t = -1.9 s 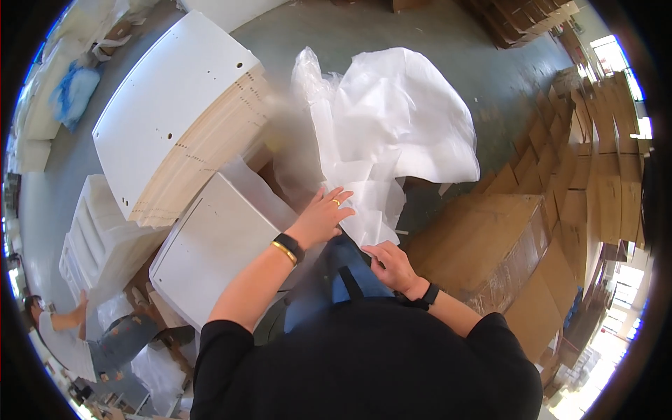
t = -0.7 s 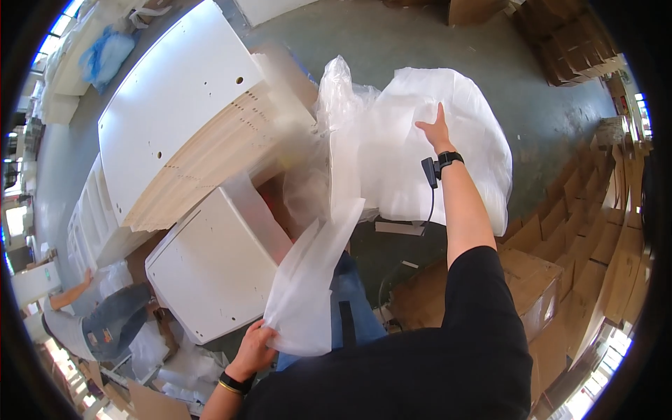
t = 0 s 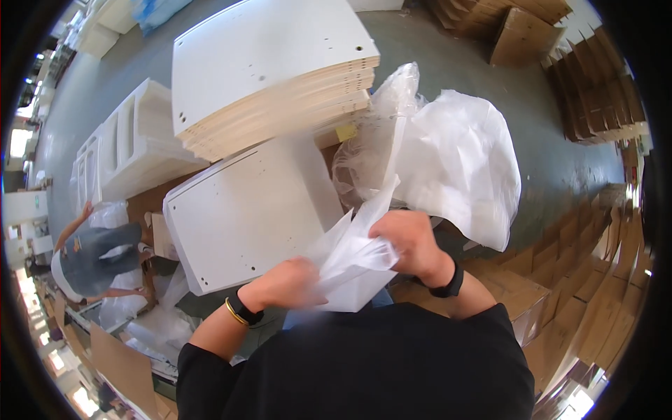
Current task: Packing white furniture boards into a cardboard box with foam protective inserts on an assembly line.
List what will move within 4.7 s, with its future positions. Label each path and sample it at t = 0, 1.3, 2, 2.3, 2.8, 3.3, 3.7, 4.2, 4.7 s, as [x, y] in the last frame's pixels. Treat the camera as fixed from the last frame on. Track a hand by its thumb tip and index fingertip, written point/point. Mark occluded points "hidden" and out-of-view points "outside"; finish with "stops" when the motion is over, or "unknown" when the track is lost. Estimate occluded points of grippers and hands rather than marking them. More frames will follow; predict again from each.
white foam wrap sheet: [350, 260] [260, 213] [258, 215] [255, 219] [255, 224] [245, 227] stops
long white foam strip: hidden hidden hidden hidden hidden [380, 173] [374, 173] [376, 170] [406, 163]
left hand: [320, 296]/[314, 284] [158, 202]/[153, 198] [202, 289]/[201, 286] [242, 272]/[231, 257] [263, 266]/[242, 254] [253, 269]/[231, 258] [253, 272]/[230, 261] [254, 274]/[230, 262] [262, 267]/[237, 258]
right hand: [375, 247]/[376, 234] [316, 229]/[300, 216] [299, 253]/[282, 236] [294, 250]/[279, 236] [383, 201]/[374, 198] [385, 198]/[386, 194] [384, 199]/[389, 200] [366, 196]/[371, 198] [415, 188]/[400, 195]

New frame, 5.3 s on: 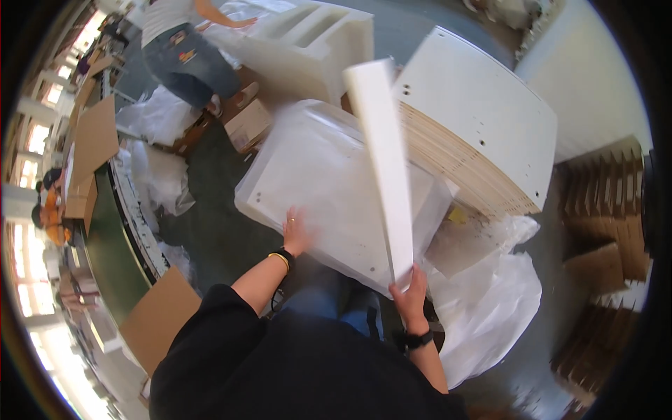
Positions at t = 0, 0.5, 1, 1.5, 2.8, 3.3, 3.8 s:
white foam wrap sheet: [331, 189] [344, 185] [349, 184] [306, 207] [162, 382] [168, 387] [167, 376]
white furniture board: [331, 199] [334, 205] [340, 200] [302, 230] [164, 380] [167, 386] [168, 375]
long white foam strip: [386, 168] [338, 196] [333, 198] [299, 233] [154, 386] [161, 391] [162, 379]
left hand: [315, 229]/[299, 206] [265, 190]/[253, 182] [269, 185]/[266, 198] [226, 248]/[235, 266] outside [215, 415]/[228, 415] [220, 399]/[228, 399]
right hand: [392, 285]/[412, 262] [392, 265]/[415, 258] [396, 260]/[401, 259] [399, 260]/[404, 252] [116, 317]/[121, 311] [120, 342]/[123, 337] [125, 338]/[127, 333]

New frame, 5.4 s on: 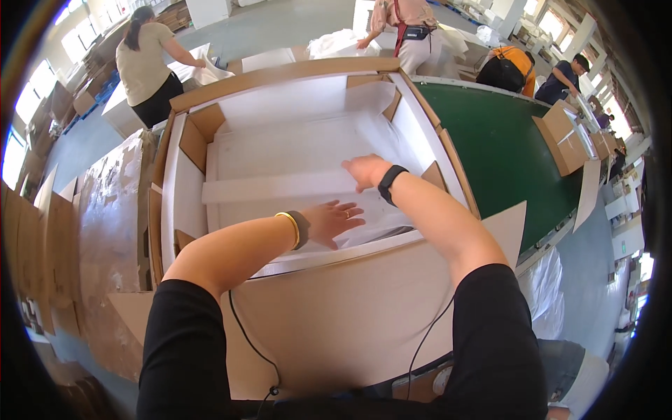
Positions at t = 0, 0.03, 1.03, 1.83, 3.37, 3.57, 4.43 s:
long white foam strip: [294, 187] [295, 188] [313, 202] [323, 238] [335, 232] hidden hidden
left hand: [335, 243]/[358, 220] [338, 244]/[364, 222] [304, 246]/[308, 249] [238, 257]/[238, 252] [278, 242]/[272, 238] [285, 241]/[275, 241] [279, 391]/[288, 387]
right hand: [361, 191]/[351, 169] [361, 195]/[351, 173] [415, 199]/[406, 189] [422, 208]/[411, 210] [399, 224]/[416, 212] [408, 196]/[417, 194] outside

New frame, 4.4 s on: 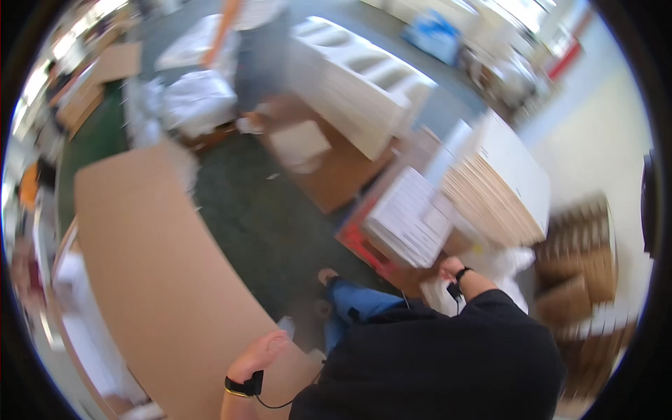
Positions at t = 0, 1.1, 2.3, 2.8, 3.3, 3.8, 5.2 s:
white foam wrap sheet: hidden [487, 336] [512, 316] [497, 283] [508, 176] [517, 158] [515, 167]
left hand: [287, 348]/[287, 337] [379, 272]/[373, 272] [501, 299]/[511, 292] [476, 239]/[478, 239] [479, 104]/[475, 109] [489, 90]/[477, 90] [473, 140]/[469, 122]
right hand: [441, 269]/[441, 274] [480, 314]/[483, 319] [508, 298]/[504, 300] [545, 297]/[539, 292] [554, 201]/[561, 212] [537, 183]/[545, 178] [545, 219]/[544, 230]

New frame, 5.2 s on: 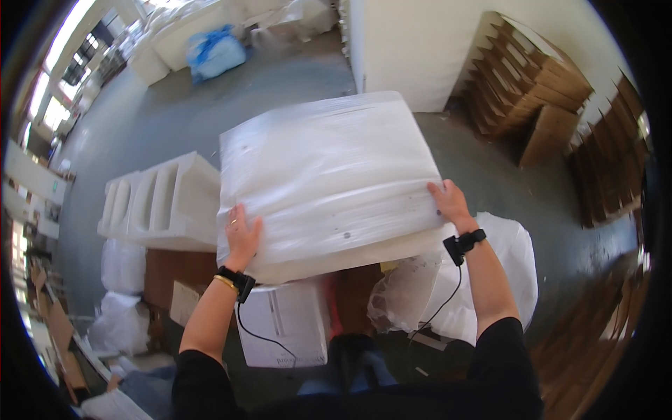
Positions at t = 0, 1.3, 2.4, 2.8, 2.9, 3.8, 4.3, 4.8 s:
white foam wrap sheet: [328, 184] [313, 317] [291, 326] [368, 312] stops
white furniture board: [328, 176] [305, 323] [289, 324] [296, 325] [296, 325] [296, 325] [296, 325] hidden
white furniture board: hidden [320, 185] [320, 185] [328, 183] [329, 183] [334, 231] [292, 315] [263, 356]
left hand: [257, 220]/[237, 204] [215, 350]/[215, 350] [223, 322]/[209, 314] [245, 241]/[239, 234] [246, 239]/[240, 234] [259, 272]/[258, 266] [227, 314]/[229, 319] [222, 369]/[224, 375]
right hand: [430, 184]/[442, 187] [377, 369]/[389, 363] [424, 278]/[430, 274] [436, 209]/[449, 208] [437, 209]/[446, 208] [465, 271]/[462, 263] [427, 364]/[429, 337] [383, 391]/[383, 374]

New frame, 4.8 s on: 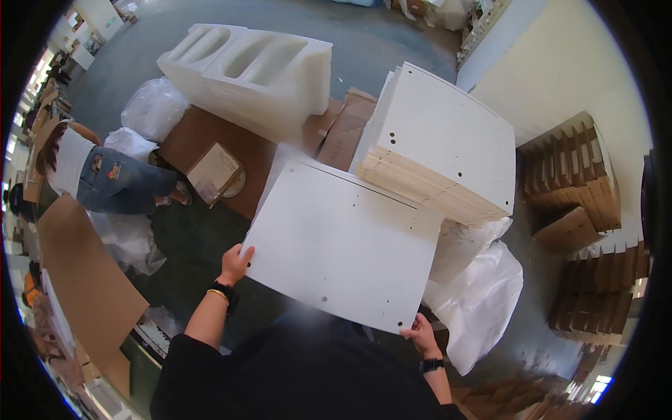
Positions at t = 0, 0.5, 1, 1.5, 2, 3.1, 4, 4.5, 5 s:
white furniture board: [341, 244] [339, 235] [337, 236] [336, 233] [317, 226] [338, 227] stops
white foam wrap sheet: hidden hidden hidden hidden [490, 297] [487, 292] [359, 272] [348, 236] [334, 230]
left hand: [253, 247]/[246, 257] [258, 243]/[253, 242] [254, 246]/[255, 244] [250, 240]/[251, 246] [245, 241]/[232, 237] [476, 302]/[484, 282] [306, 229]/[297, 233] [303, 172]/[310, 154] [294, 243]/[309, 240]
right hand: [402, 331]/[406, 315] [388, 310]/[391, 298] [383, 310]/[398, 301] [378, 308]/[385, 306] [417, 307]/[419, 301] [496, 298]/[493, 292] [397, 219]/[399, 222] [356, 269]/[363, 248] [365, 256]/[370, 239]

